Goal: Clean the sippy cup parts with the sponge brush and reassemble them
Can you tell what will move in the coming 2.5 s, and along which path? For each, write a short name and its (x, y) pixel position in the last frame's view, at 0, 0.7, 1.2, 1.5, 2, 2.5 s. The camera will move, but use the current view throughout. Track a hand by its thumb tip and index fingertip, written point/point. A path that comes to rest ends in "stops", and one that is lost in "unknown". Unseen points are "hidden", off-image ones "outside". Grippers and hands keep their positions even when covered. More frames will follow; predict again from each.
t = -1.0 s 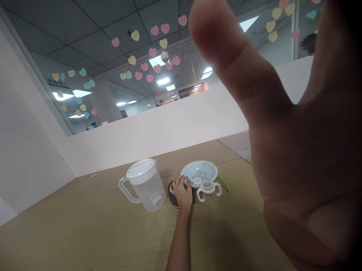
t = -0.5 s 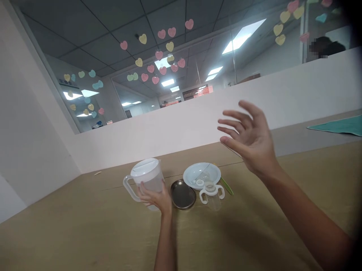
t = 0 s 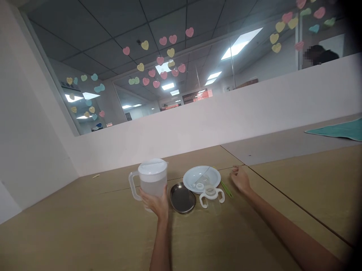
translucent lidded pitcher: (153, 183) (166, 181) (168, 180) (174, 178) (174, 178) (147, 187)
left hand: (165, 184)/(140, 187) (175, 189)/(163, 179) (177, 190)/(164, 179) (179, 192)/(161, 184) (178, 192)/(156, 185) (158, 188)/(134, 196)
right hand: (233, 173)/(233, 167) (235, 178)/(233, 173) (234, 178)/(232, 175) (235, 178)/(232, 176) (234, 178)/(232, 176) (228, 181)/(227, 183)

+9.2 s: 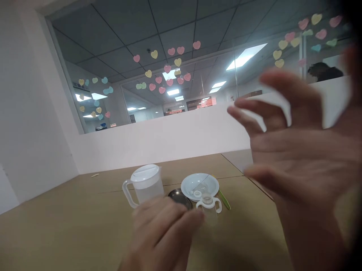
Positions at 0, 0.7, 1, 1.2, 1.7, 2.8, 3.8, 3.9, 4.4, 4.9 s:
clear sippy cup with white handles: (209, 207) (208, 206) (202, 204) (194, 200) (180, 186) (198, 200) (210, 208) stops
yellow sponge brush with green handle: (222, 196) (220, 193) (224, 184) (227, 167) (205, 183) (218, 174) (222, 173) stops
left hand: (184, 226)/(196, 217) (213, 214)/(201, 191) (207, 211)/(193, 190) (200, 203)/(183, 188) (186, 187)/(178, 177) (203, 200)/(193, 187) (195, 189)/(194, 189) (198, 189)/(196, 188) (198, 187)/(194, 186) unknown

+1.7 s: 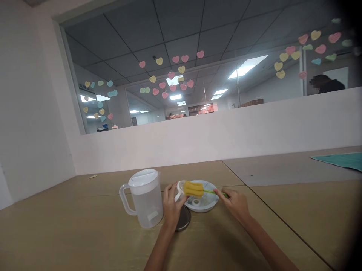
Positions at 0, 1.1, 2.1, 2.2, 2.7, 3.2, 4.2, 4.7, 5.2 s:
clear sippy cup with white handles: (180, 193) (197, 209) (210, 219) stops
yellow sponge brush with green handle: (206, 191) (220, 183) (224, 182) (224, 181) (224, 181) (222, 181) (210, 188) (207, 185) (212, 182)
straw with white weighted end: hidden hidden hidden hidden hidden hidden (189, 189) (186, 189) (180, 191)
left hand: (186, 195)/(178, 183) (203, 210)/(193, 195) (195, 197)/(194, 197) (198, 197)/(195, 195) (198, 195)/(194, 193) unknown
right hand: (216, 190)/(223, 201) (232, 182)/(232, 196) (234, 185)/(237, 198) (235, 184)/(237, 198) (234, 184)/(236, 198) (234, 183)/(235, 196) (218, 190)/(225, 200) (218, 190)/(221, 196) (222, 187)/(224, 192)

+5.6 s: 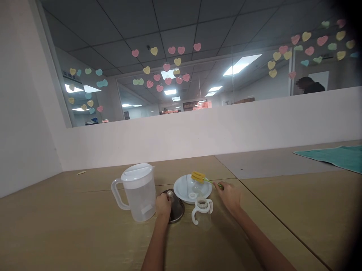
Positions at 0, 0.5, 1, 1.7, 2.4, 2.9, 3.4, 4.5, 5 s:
yellow sponge brush with green handle: (208, 181) (211, 182) (206, 181) (198, 191) (204, 181) (203, 180) (205, 179) (206, 180) (206, 191)
straw with white weighted end: (169, 200) (163, 205) stops
clear silicone spout: (192, 186) (191, 185) (190, 184) (178, 185) (169, 191) hidden hidden hidden hidden
left hand: (170, 198)/(171, 198) (191, 188)/(192, 187) (192, 185)/(191, 179) (178, 182)/(179, 177) (169, 193)/(169, 188) (170, 200)/(174, 198) (170, 191)/(173, 185) (173, 188)/(175, 186) (171, 202)/(173, 191)
right hand: (216, 182)/(219, 189) (217, 183)/(219, 188) (213, 183)/(217, 189) (208, 193)/(216, 197) (214, 186)/(220, 192) (212, 186)/(220, 192) (213, 185)/(221, 191) (215, 185)/(222, 192) (210, 189)/(220, 195)

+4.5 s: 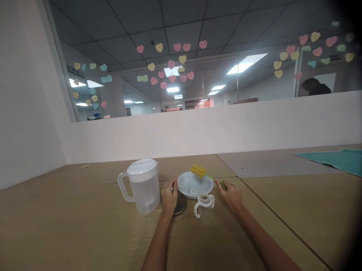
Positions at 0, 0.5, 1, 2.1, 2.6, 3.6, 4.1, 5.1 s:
clear sippy cup with white handles: (205, 205) (205, 205) (205, 205) (205, 205) (205, 205) (205, 205) (205, 205) (212, 207)
yellow sponge brush with green handle: (208, 176) (208, 187) (206, 190) (207, 181) stops
white screw collar ring: (194, 191) (194, 191) (191, 193) (186, 184) (186, 185) (175, 193) (174, 194) (172, 200)
left hand: (176, 183)/(178, 181) (174, 196)/(176, 186) (187, 193)/(191, 189) (186, 189)/(186, 184) (186, 188)/(185, 185) (177, 194)/(175, 193) (176, 194)/(172, 190) (219, 212)/(213, 196)
right hand: (217, 182)/(223, 188) (212, 184)/(221, 191) (210, 184)/(220, 192) (220, 179)/(221, 189) (220, 178)/(222, 189) stops

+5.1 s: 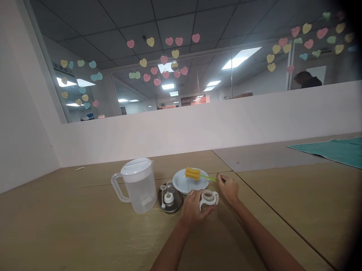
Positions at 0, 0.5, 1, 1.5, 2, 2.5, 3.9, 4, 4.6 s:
clear sippy cup with white handles: (208, 202) (187, 185) (177, 185) (170, 182) (195, 195) (200, 200) (200, 203) stops
yellow sponge brush with green handle: (204, 177) (215, 169) (202, 181) (217, 170) (211, 186) (215, 193) stops
straw with white weighted end: (162, 196) (162, 196) (162, 196) (162, 196) (162, 196) (162, 196) (162, 192) (162, 192) (173, 176)
thin wire straw brush: (187, 183) (187, 183) (187, 183) (187, 183) (187, 183) (187, 183) (187, 160) (186, 158) (180, 149)
left hand: (214, 208)/(208, 192) (192, 188)/(182, 177) (184, 186)/(183, 176) (175, 182)/(178, 172) (198, 194)/(187, 177) (201, 202)/(194, 185) (172, 190)/(169, 198) (172, 190)/(169, 198) (176, 176)/(177, 177)
right hand: (218, 173)/(218, 179) (223, 168)/(225, 180) (214, 173)/(217, 183) (232, 171)/(231, 176) (215, 187)/(217, 191) (215, 193)/(220, 200) (190, 164)/(187, 164) (190, 163)/(187, 163) (189, 158)/(185, 156)

